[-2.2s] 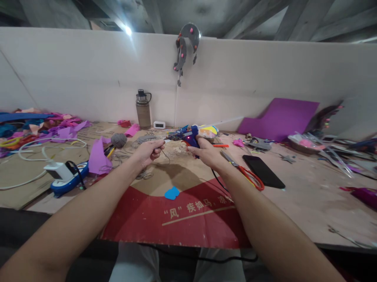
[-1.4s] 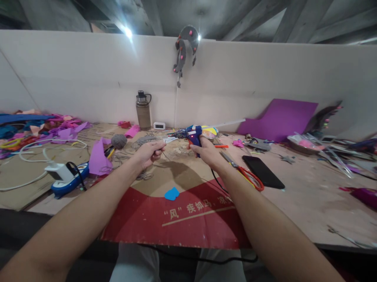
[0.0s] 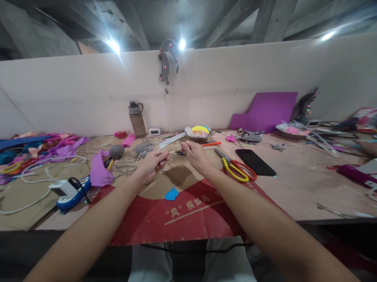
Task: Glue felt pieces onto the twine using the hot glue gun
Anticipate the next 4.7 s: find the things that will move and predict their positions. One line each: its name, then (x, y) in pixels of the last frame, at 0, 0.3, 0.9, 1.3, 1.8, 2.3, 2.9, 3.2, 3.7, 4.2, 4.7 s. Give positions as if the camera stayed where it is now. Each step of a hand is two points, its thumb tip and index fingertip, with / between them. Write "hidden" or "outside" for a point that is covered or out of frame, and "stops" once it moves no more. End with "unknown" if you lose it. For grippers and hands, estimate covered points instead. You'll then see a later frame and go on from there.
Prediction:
twine with blue felt piece: (167, 160) (166, 159) (169, 160) (168, 160) (171, 162) (173, 166) (173, 167) (172, 162) (169, 161) (166, 159) (166, 159)
left hand: (171, 152)/(169, 157) (170, 153)/(167, 158) (171, 156)/(169, 163) (172, 155)/(169, 161) (176, 164)/(176, 165) (176, 169)/(177, 170) (177, 170)/(178, 171) (176, 165)/(176, 167) (171, 153)/(168, 161) (168, 151)/(165, 157) (168, 151)/(165, 158)
right hand: (182, 142)/(183, 152) (180, 150)/(178, 150) (180, 150)/(177, 151) (182, 149)/(180, 150) (183, 152)/(181, 153) (183, 153)/(181, 154) (184, 154)/(181, 156) (184, 153)/(181, 155) (181, 152)/(178, 153) stops

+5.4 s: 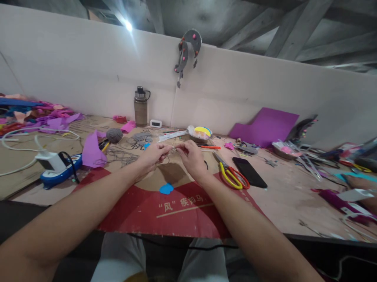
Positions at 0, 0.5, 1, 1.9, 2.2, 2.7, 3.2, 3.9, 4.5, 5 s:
left hand: (173, 147)/(168, 153) (176, 147)/(170, 154) (178, 149)/(173, 154) (172, 145)/(167, 150) (176, 149)/(171, 152) (173, 151)/(172, 152) (174, 152)/(171, 152) (170, 142)/(167, 147) (172, 145)/(170, 143) (173, 146)/(171, 146)
right hand: (178, 149)/(176, 149) (179, 149)/(178, 151) (181, 147)/(181, 151) (180, 146)/(180, 147) (174, 150)/(176, 151) (173, 151)/(177, 153) (173, 151)/(177, 155) (187, 140)/(185, 145) (179, 147)/(179, 144) (178, 147)/(178, 145)

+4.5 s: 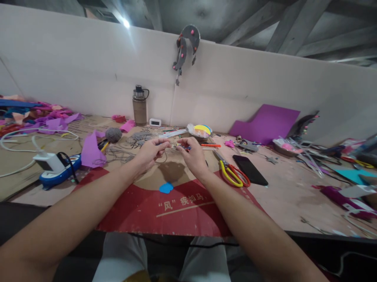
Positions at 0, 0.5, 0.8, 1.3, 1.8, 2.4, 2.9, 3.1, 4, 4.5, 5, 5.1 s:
left hand: (171, 143)/(169, 142) (172, 145)/(170, 145) (172, 145)/(170, 145) (172, 144)/(170, 145) (172, 145)/(170, 146) (173, 145)/(171, 147) (176, 149)/(174, 150) (175, 147)/(171, 151) stops

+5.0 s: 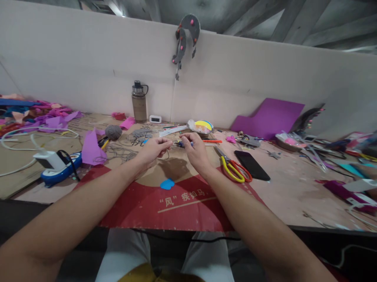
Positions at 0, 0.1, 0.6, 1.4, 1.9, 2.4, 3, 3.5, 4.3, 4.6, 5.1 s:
right hand: (183, 137)/(181, 138) (183, 137)/(181, 138) (180, 141)/(179, 139) (178, 143)/(178, 143) (180, 142)/(181, 144) (180, 142)/(179, 144) (183, 142)/(182, 145) (181, 141)/(182, 147) (178, 142)/(180, 145) (179, 139)/(186, 151) (179, 139)/(177, 138)

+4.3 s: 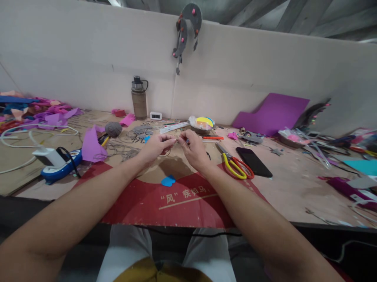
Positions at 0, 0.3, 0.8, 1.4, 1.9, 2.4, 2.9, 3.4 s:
left hand: (178, 139)/(173, 145) (180, 141)/(174, 148) (174, 134)/(170, 140) (178, 138)/(172, 145) (175, 142)/(174, 141) (167, 141)/(172, 138) (179, 140)/(177, 142) (180, 141)/(179, 142)
right hand: (179, 138)/(181, 141) (180, 135)/(186, 147) (180, 135)/(177, 134) (177, 137)/(176, 137) (178, 137)/(182, 138) (179, 137)/(181, 139) (178, 138)/(176, 138) (178, 137)/(181, 139)

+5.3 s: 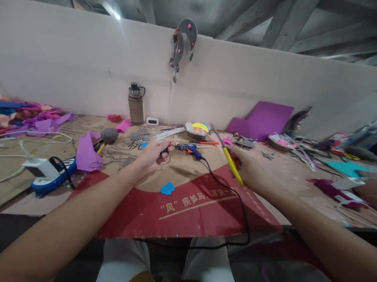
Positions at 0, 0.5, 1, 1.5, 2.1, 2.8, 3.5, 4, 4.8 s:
twine with blue felt piece: (166, 152) (165, 149) (166, 151) (167, 152) (166, 151) (173, 150) (170, 150) (174, 151) (177, 153)
scissors with yellow and red handles: hidden (195, 163) (194, 163) (195, 164) (203, 162) (216, 165) (230, 168) stops
left hand: (172, 140)/(172, 145) (170, 140)/(171, 143) (170, 146)/(171, 148) (171, 144)/(171, 149) (170, 142)/(172, 147) (178, 151)/(179, 144) (178, 152)/(179, 145) (177, 153)/(177, 143) (180, 155)/(177, 155)

